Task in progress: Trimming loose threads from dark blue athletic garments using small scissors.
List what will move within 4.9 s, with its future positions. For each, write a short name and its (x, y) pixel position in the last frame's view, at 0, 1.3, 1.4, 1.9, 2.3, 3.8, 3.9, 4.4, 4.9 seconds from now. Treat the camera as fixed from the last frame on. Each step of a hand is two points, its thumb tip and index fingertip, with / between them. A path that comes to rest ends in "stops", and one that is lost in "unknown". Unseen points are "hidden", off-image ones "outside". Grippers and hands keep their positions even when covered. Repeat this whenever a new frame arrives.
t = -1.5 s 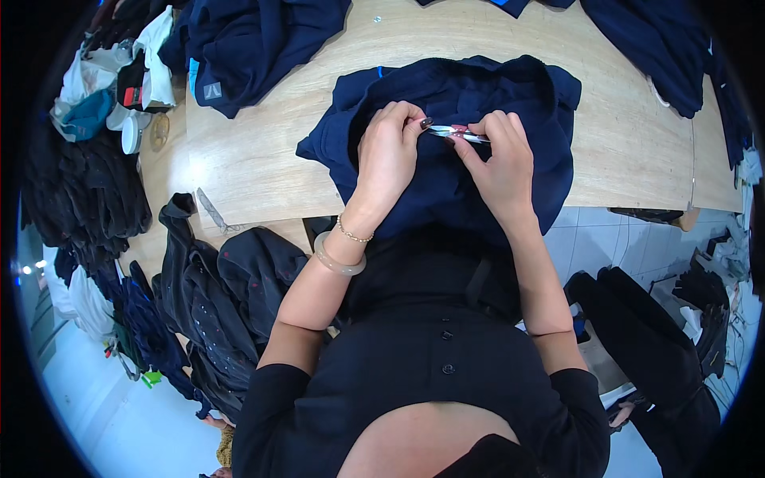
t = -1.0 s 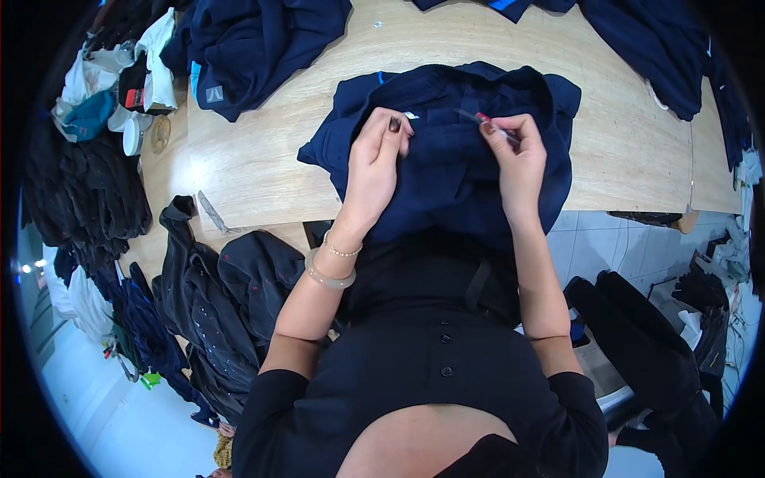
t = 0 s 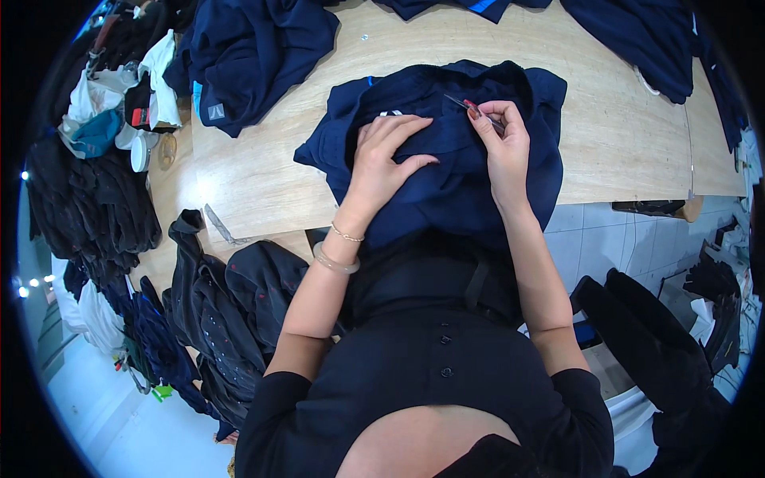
red and silver thread snips: (475, 110) (498, 135) (499, 136) (475, 151) (468, 149) (461, 148) (460, 147) (463, 150) (457, 146)
left hand: (431, 161)/(427, 123) (433, 160)/(430, 141) (434, 166)/(434, 146) (425, 140)/(425, 140) (425, 139)/(425, 139) (418, 139)/(420, 140) (416, 139)/(418, 139) (415, 150)/(414, 145) (415, 141)/(415, 138)
right hand: (473, 112)/(478, 111) (495, 140)/(501, 133) (497, 142)/(501, 136) (472, 156)/(481, 145) (466, 156)/(478, 147) (461, 155)/(469, 145) (462, 155)/(471, 145) (464, 158)/(474, 146) (460, 152)/(469, 141)

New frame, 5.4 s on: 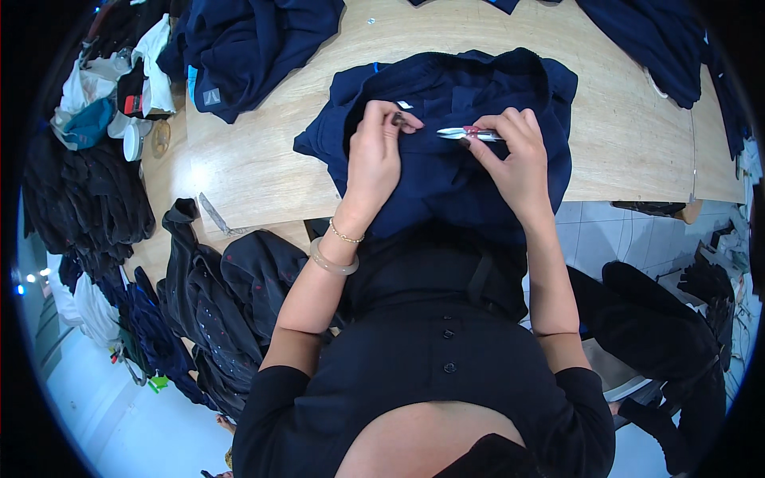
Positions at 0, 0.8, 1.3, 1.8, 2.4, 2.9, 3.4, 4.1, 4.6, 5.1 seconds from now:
red and silver thread snips: (471, 133) (463, 139) (456, 140) (476, 136) (462, 143) (468, 132) (475, 131) (477, 136) (450, 165) (449, 165)
left hand: (407, 118)/(411, 122) (416, 128)/(413, 128) (413, 126)/(412, 126) (426, 156)/(418, 146) (417, 134)/(412, 133) (394, 121)/(395, 123) (417, 153)/(424, 161) (417, 145)/(419, 166) (419, 140)/(422, 162) (418, 137)/(423, 156)
right hand: (470, 143)/(481, 132) (466, 146)/(473, 133) (458, 148)/(466, 134) (474, 144)/(484, 133) (466, 150)/(473, 137) (468, 141)/(476, 127) (472, 143)/(483, 124) (475, 149)/(489, 125) (454, 143)/(444, 127) (454, 142)/(440, 124)

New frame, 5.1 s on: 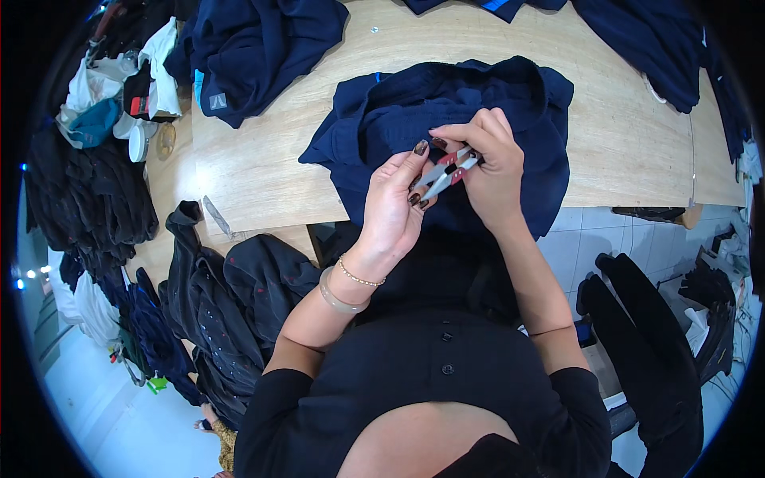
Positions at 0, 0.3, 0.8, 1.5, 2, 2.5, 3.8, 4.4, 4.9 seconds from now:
red and silver thread snips: (449, 172) (505, 136) (505, 131) (484, 138) (443, 138) (491, 125) (476, 135) (478, 140) (487, 137)
left hand: (419, 144)/(424, 163) (411, 142)/(422, 148) (407, 140)/(421, 144) (410, 143)/(425, 146) (416, 149)/(430, 145) (415, 149)/(430, 148) (415, 145)/(428, 145) (423, 146)/(431, 140) (422, 146)/(433, 139)
right hand: (455, 149)/(440, 132) (479, 128)/(475, 130) (502, 139)/(508, 127) (476, 151)/(493, 132) (449, 147)/(454, 120) (492, 131)/(501, 114) (473, 147)/(484, 126) (471, 154)/(492, 131) (476, 149)/(496, 128)

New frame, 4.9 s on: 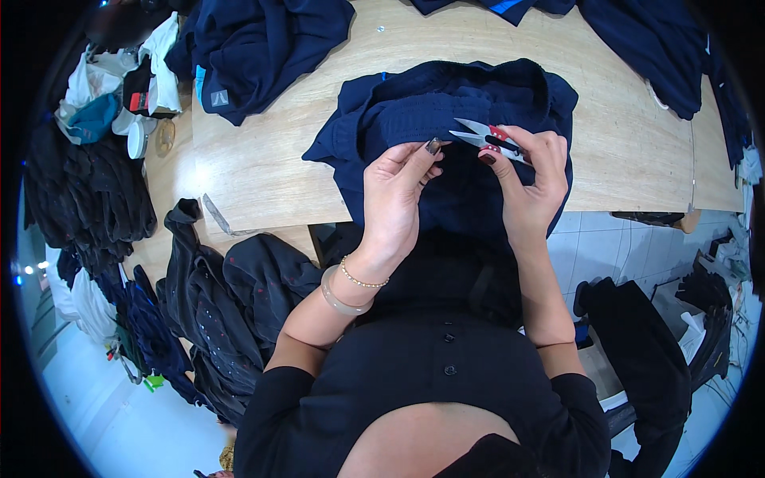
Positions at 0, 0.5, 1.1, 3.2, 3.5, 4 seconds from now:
red and silver thread snips: (493, 141) (480, 145) (461, 92) (563, 91) (572, 90) (619, 100)
left hand: (427, 148)/(439, 141) (424, 150)/(439, 143) (415, 156)/(425, 151) (368, 144)/(333, 131) (318, 139)/(318, 137) (241, 126)/(258, 113)
right hand: (481, 152)/(502, 132) (475, 157)/(492, 136) (497, 80)/(480, 84) (532, 90)/(556, 86) (563, 99)/(568, 96) (619, 104)/(608, 97)

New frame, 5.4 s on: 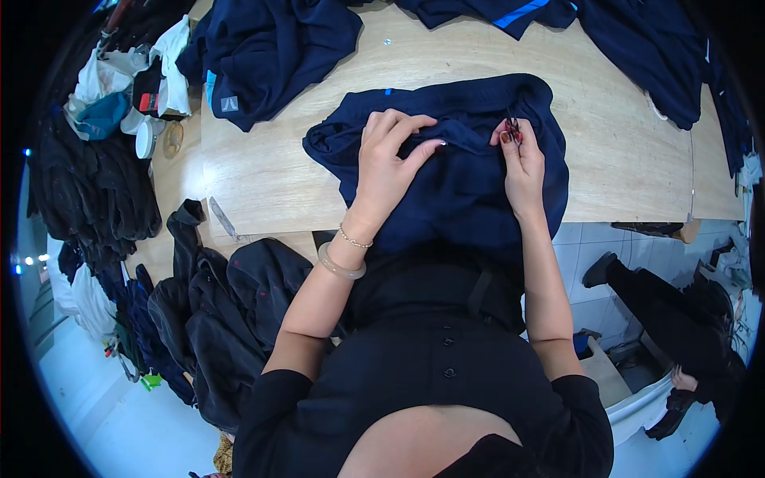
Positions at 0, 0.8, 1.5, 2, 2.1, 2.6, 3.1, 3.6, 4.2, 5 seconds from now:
red and silver thread snips: (514, 129) (479, 113) (453, 123) (486, 112) (494, 108) (454, 123) (502, 98) (540, 105) (540, 72) (559, 107)
left hand: (434, 146)/(427, 127) (402, 109)/(405, 109) (407, 109)/(409, 108) (383, 129)/(386, 126) (382, 138)/(384, 137) (370, 106)/(377, 105) (407, 130)/(412, 137) (366, 107)/(376, 117) (332, 115)/(337, 121) (444, 109)/(445, 94)
right hand: (504, 132)/(497, 131) (481, 122)/(490, 108) (459, 126)/(472, 127) (479, 119)/(486, 114) (486, 117)/(493, 112) (461, 129)/(470, 125) (494, 107)/(497, 99) (539, 108)/(537, 105) (528, 76)/(528, 81) (533, 102)/(524, 76)

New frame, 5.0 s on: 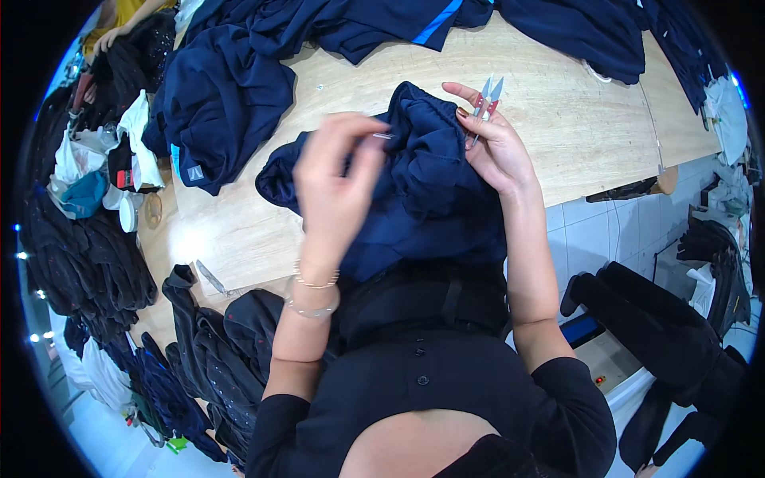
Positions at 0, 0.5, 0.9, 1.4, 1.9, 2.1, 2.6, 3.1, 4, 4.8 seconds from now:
navy athletic pants: (404, 185) (397, 186) (401, 189) (401, 191) (402, 192) (400, 192) (400, 191) (394, 186) (392, 196) (391, 194)
red and silver thread snips: (486, 105) (478, 103) (470, 106) (494, 117) (481, 120) (482, 117) (468, 117) (472, 124) (495, 129) (453, 90)
left hand: (370, 142)/(368, 129) (440, 150)/(432, 130) (435, 136)/(444, 126) (438, 126)/(439, 121) (444, 126)/(443, 123) (440, 125)/(437, 122) (434, 120)/(435, 118) (424, 229)/(420, 224) (272, 183)/(269, 170) (288, 150)/(286, 153)
right hand: (459, 109)/(446, 86) (451, 115)/(441, 90) (448, 119)/(434, 97) (491, 121)/(502, 115) (478, 131)/(491, 114) (479, 128)/(492, 112) (473, 122)/(482, 104) (460, 132)/(468, 123) (486, 131)/(484, 124) (452, 99)/(456, 89)

